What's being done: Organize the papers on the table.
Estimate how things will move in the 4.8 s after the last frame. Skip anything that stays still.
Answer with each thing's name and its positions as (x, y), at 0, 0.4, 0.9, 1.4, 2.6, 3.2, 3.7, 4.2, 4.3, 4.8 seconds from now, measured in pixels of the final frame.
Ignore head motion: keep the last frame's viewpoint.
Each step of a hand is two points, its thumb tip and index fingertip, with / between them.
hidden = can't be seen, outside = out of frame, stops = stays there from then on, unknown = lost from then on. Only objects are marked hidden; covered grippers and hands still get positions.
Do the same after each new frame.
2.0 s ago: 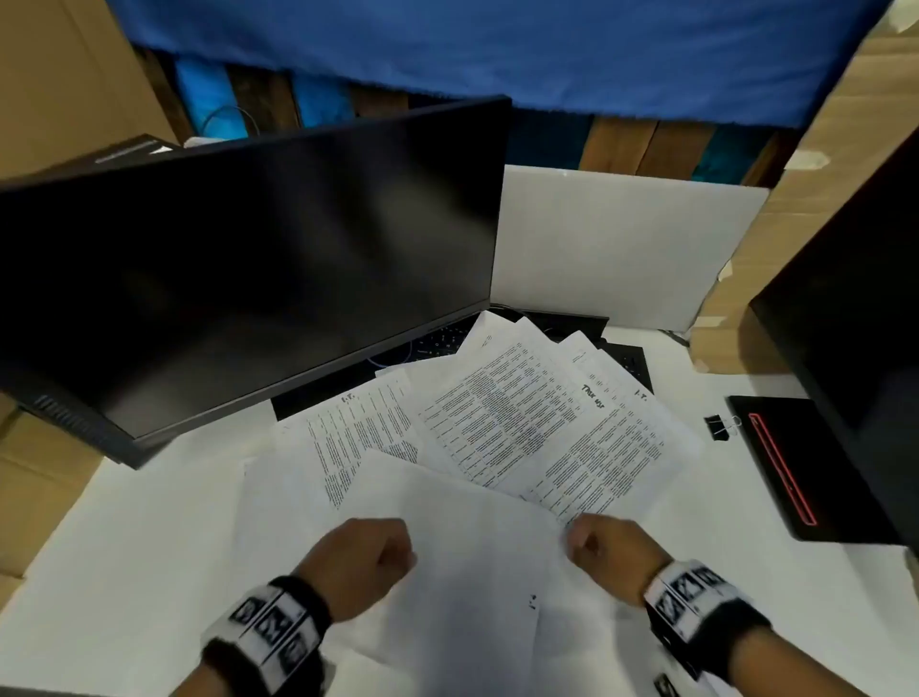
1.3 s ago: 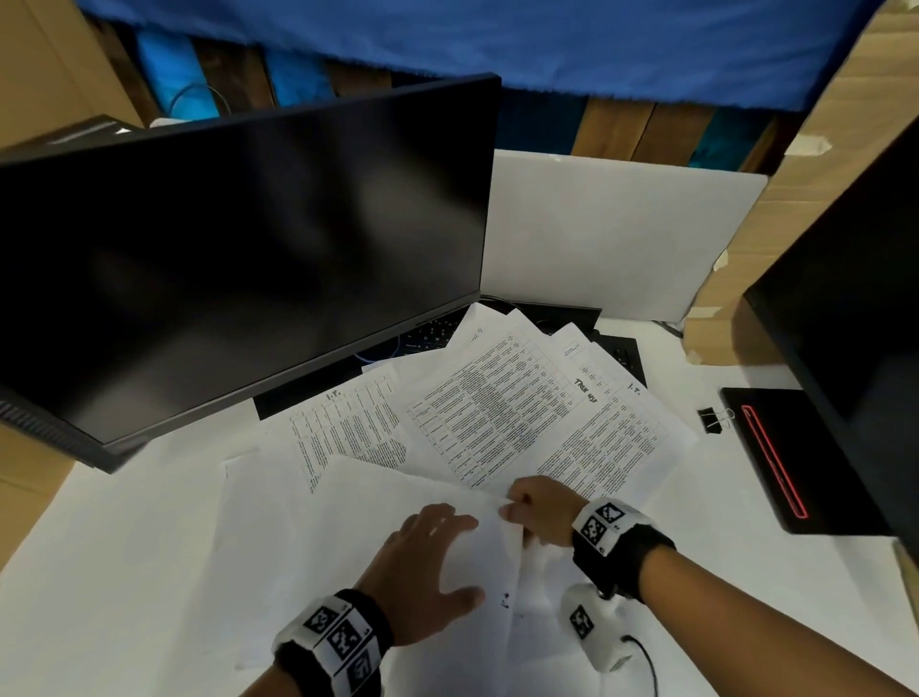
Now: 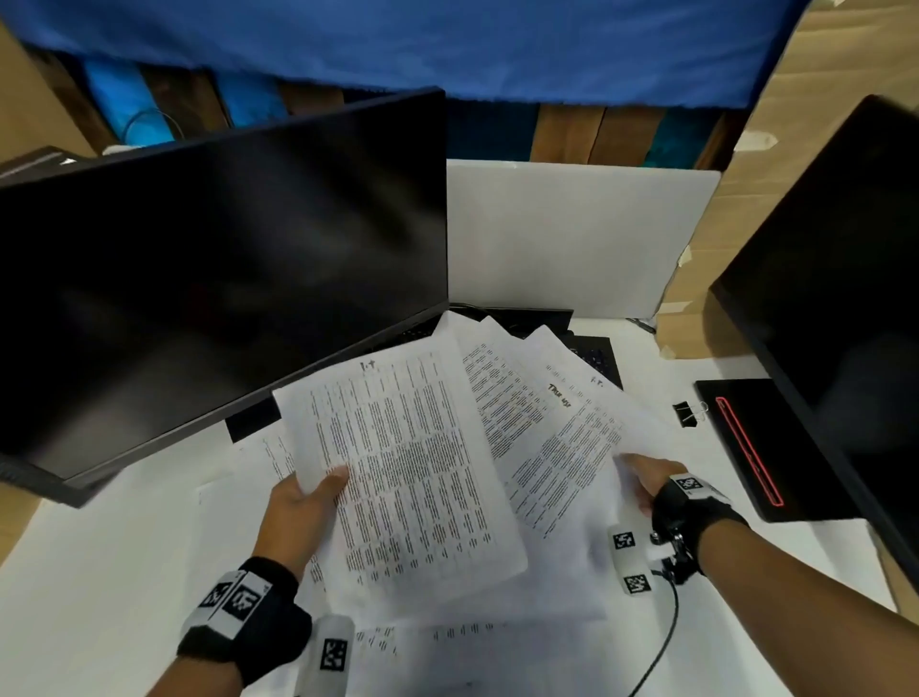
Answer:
printed paper sheets marked I.T.: (402, 474) (414, 506) (423, 521) (402, 415) (369, 468) (373, 463) (397, 414) (379, 384) (385, 390) (384, 441)
printed sheet marked I.T.: (574, 453) (564, 447) (575, 415) (599, 246) hidden hidden hidden hidden hidden hidden
printed sheet marked Task List: (503, 395) (503, 395) (503, 395) (503, 395) (509, 402) (510, 402) (527, 357) hidden hidden hidden
left hand: (344, 464)/(346, 477) (358, 498)/(361, 501) (370, 503)/(363, 528) (349, 405)/(355, 385) (304, 442)/(288, 408) (305, 439)/(308, 420) (337, 390)/(337, 363) (324, 372)/(283, 335) (333, 385)/(299, 349) (321, 433)/(321, 398)
right hand: (611, 464)/(629, 490) (594, 438)/(615, 465) (621, 388)/(625, 392) (718, 216)/(729, 210) (549, 423)/(551, 431) (553, 388)/(558, 394) (535, 314)/(520, 300) (506, 367)/(501, 334) (510, 381)/(503, 360) (488, 427)/(482, 400)

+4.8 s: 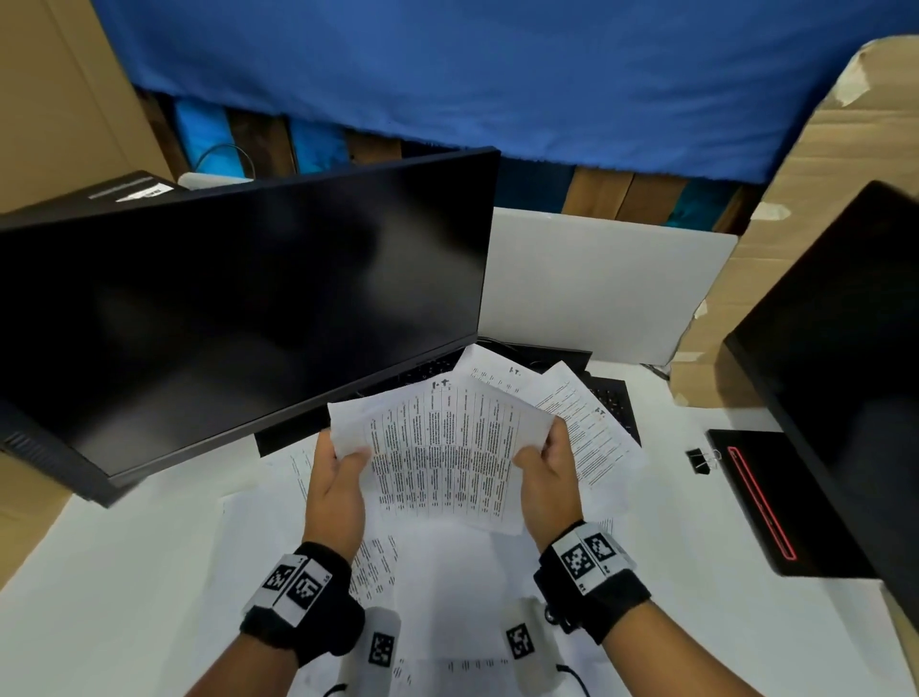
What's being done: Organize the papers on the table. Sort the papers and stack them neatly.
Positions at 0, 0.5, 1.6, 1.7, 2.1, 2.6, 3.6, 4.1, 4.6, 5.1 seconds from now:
printed paper sheets marked I.T.: (442, 457) (443, 446) (765, 593) (776, 610) (786, 616) (678, 605) stops
printed paper sheets marked Task List: (459, 589) (459, 589) (459, 589) (459, 589) (459, 589) (528, 561) (475, 497) (491, 549) (543, 451) (531, 500)
printed sheet marked I.T.: (299, 481) (299, 481) (299, 481) (299, 481) (299, 481) (299, 481) (299, 481) (299, 481) (299, 481) (352, 505)
left hand: (364, 448)/(366, 416) (371, 454)/(374, 421) (490, 587)/(465, 510) (491, 615)/(465, 519) (463, 606)/(442, 509) (491, 696)/(483, 564) (437, 477)/(448, 481) (466, 494)/(457, 504) (419, 488)/(413, 470) (314, 486)/(258, 471)
right hand: (521, 455)/(517, 429) (525, 460)/(507, 435) (791, 626)/(775, 608) (806, 645)/(789, 630) (764, 607)/(805, 572) (584, 569)/(611, 603) (570, 456)/(600, 417) (507, 470)/(511, 481) (610, 409)/(609, 394) (603, 477)/(593, 471)

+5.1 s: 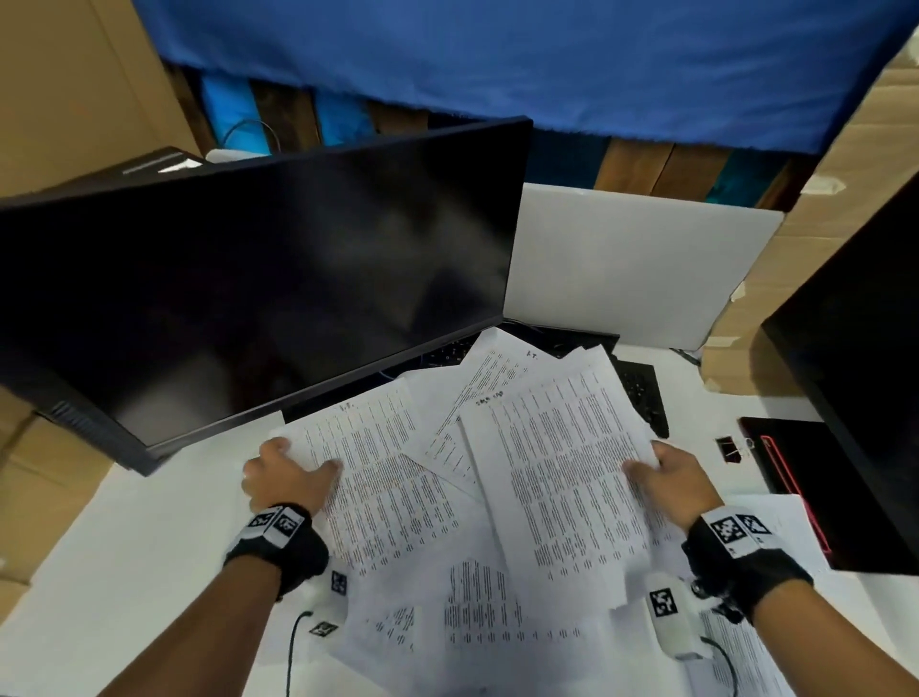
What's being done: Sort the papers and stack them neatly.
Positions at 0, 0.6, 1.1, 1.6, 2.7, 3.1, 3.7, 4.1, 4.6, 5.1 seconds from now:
printed paper sheets marked Task List: (560, 481) (476, 491) (388, 416) (430, 382) (648, 522) (632, 499) (602, 478) (575, 499) (552, 502) (573, 421)
printed sheet marked I.T.: (376, 481) (337, 492) (259, 433) (310, 351) hidden hidden hidden hidden hidden hidden
printed sheet marked I.T.: (602, 418) (602, 418) (602, 418) (602, 418) (549, 426) (544, 417) (542, 407) hidden hidden hidden
left hand: (340, 462)/(286, 446) (277, 434)/(284, 435) (257, 370)/(273, 352) (352, 378)/(351, 345) (515, 441)/(485, 399) (498, 440)/(476, 424) (481, 503)/(500, 499) (465, 509)/(492, 499) (486, 480)/(490, 449) (477, 401)/(478, 379)
right hand: (630, 462)/(620, 455) (541, 477)/(529, 463) (476, 396)/(462, 387) (509, 376)/(522, 339) (684, 574)/(682, 582) (673, 543)/(676, 547) (645, 504)/(652, 494) (626, 517)/(632, 496) (590, 516)/(586, 493) (622, 431)/(629, 403)

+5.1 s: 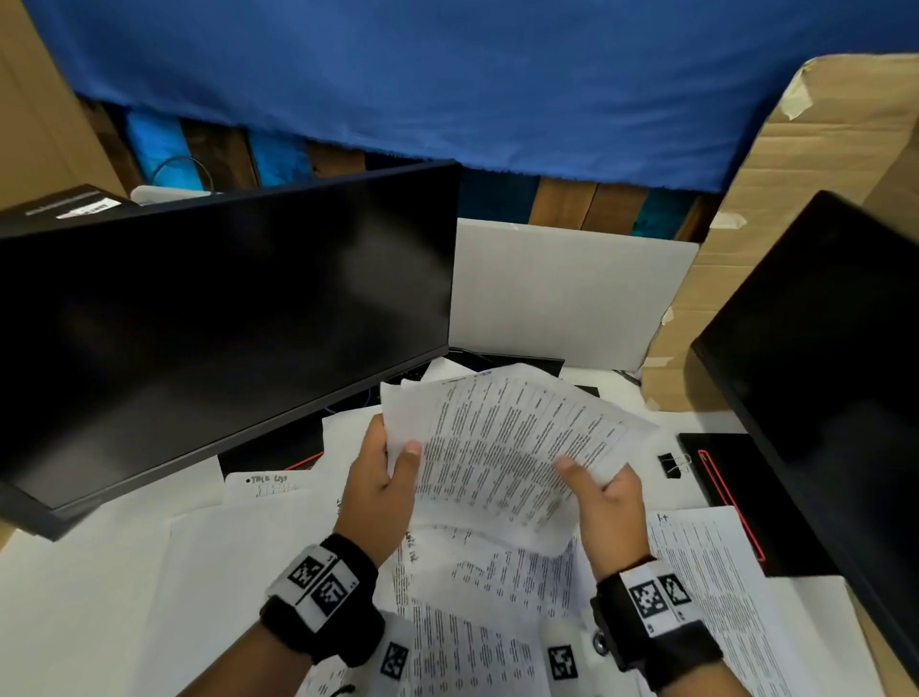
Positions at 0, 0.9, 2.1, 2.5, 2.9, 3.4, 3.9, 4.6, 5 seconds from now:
printed paper sheets marked Task List: (503, 457) (544, 490) (740, 618) (773, 604) (714, 600) stops
printed sheet marked I.T.: (445, 371) (445, 371) (445, 371) (445, 371) (445, 371) (439, 468) (412, 531) (492, 525) (539, 502)
left hand: (416, 438)/(417, 415) (428, 461)/(437, 437) (648, 626)/(634, 602) (577, 571)/(577, 560) (366, 498)/(360, 484) (394, 508)/(380, 473) (422, 590)/(435, 570) (387, 532)/(378, 533) (391, 536)/(337, 502)
right hand: (559, 460)/(563, 432) (560, 492)/(557, 465) (759, 618)/(772, 596) (664, 556)/(655, 537) (481, 570)/(477, 529) (486, 549)/(486, 529) (512, 529)/(527, 575) (556, 510)/(554, 494) (588, 482)/(588, 482)

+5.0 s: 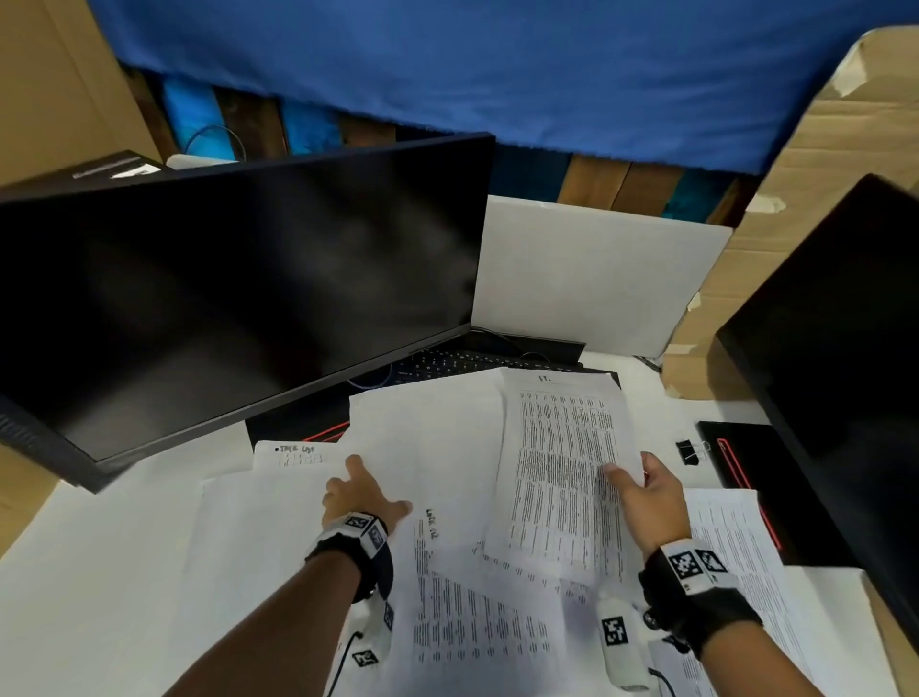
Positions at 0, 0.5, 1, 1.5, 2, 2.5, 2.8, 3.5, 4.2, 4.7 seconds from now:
printed sheet marked I.T.: (563, 474) (570, 461) (599, 401) (513, 438) (504, 406) (502, 382) (494, 396) (474, 406) (456, 404) (450, 402)
printed paper sheets marked Task List: hidden hidden hidden (508, 443) (501, 408) (495, 414) (475, 446) (454, 455) (441, 450) (436, 450)
printed sheet with Task List written sideways: (579, 499) (579, 499) (579, 499) (579, 499) (579, 499) (579, 499) (579, 499) (579, 499) (566, 498) (567, 466)
left hand: (411, 505)/(359, 471) (443, 484)/(397, 471) (429, 492)/(433, 484) (470, 461)/(462, 443) (497, 424)/(484, 394) (429, 376)/(401, 356) (408, 408)/(412, 392) (390, 414)/(394, 399) (375, 412)/(381, 398) (365, 414)/(374, 398)
right hand: (608, 461)/(608, 461) (612, 448)/(616, 442) (651, 421)/(652, 412) (558, 488)/(534, 443) (524, 468)/(517, 424) (561, 394)/(552, 379) (578, 406)/(556, 411) (553, 538)/(610, 518) (595, 495)/(595, 513) (588, 476)/(586, 512)

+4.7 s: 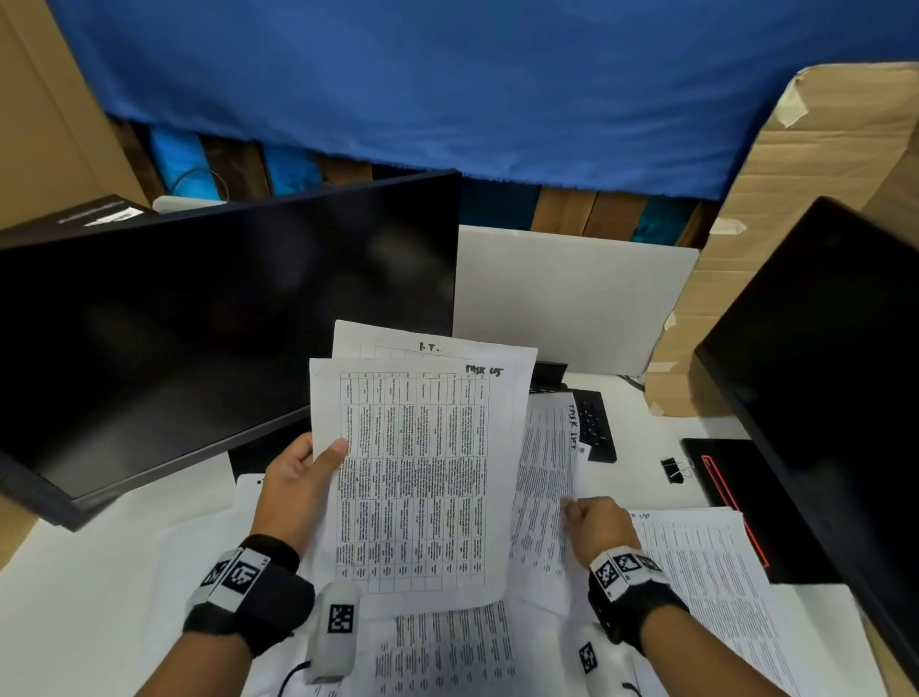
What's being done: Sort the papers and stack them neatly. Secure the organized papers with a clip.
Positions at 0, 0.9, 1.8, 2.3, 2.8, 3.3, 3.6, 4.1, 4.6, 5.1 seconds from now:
printed paper sheets marked Task List: (412, 477) (458, 468) (455, 449) (455, 464) (569, 500) (701, 631) (694, 627) (702, 600) stops
printed sheet with Task List written sideways: (543, 489) (535, 375) hidden hidden hidden hidden hidden hidden hidden hidden
white sheet marked Task List: (434, 465) (434, 465) (434, 465) (434, 465) (434, 465) (434, 465) (434, 465) (434, 465) (446, 473) (434, 414)
left hand: (341, 443)/(350, 426) (387, 435)/(387, 423) (376, 436)/(374, 431) (383, 472)/(381, 460) (437, 475)/(442, 464) (427, 573)/(427, 524) (428, 576)/(427, 523) (434, 598)/(438, 538) (437, 604)/(444, 545) (339, 442)/(393, 454)
right hand: (569, 498)/(568, 535) (534, 453)/(523, 444) (524, 448)/(533, 426) (521, 461)/(531, 439) (646, 498)/(643, 486) (788, 640)/(775, 632) (757, 613)/(798, 587) (524, 516)/(549, 503) (502, 498)/(518, 489) (518, 530)/(497, 533)

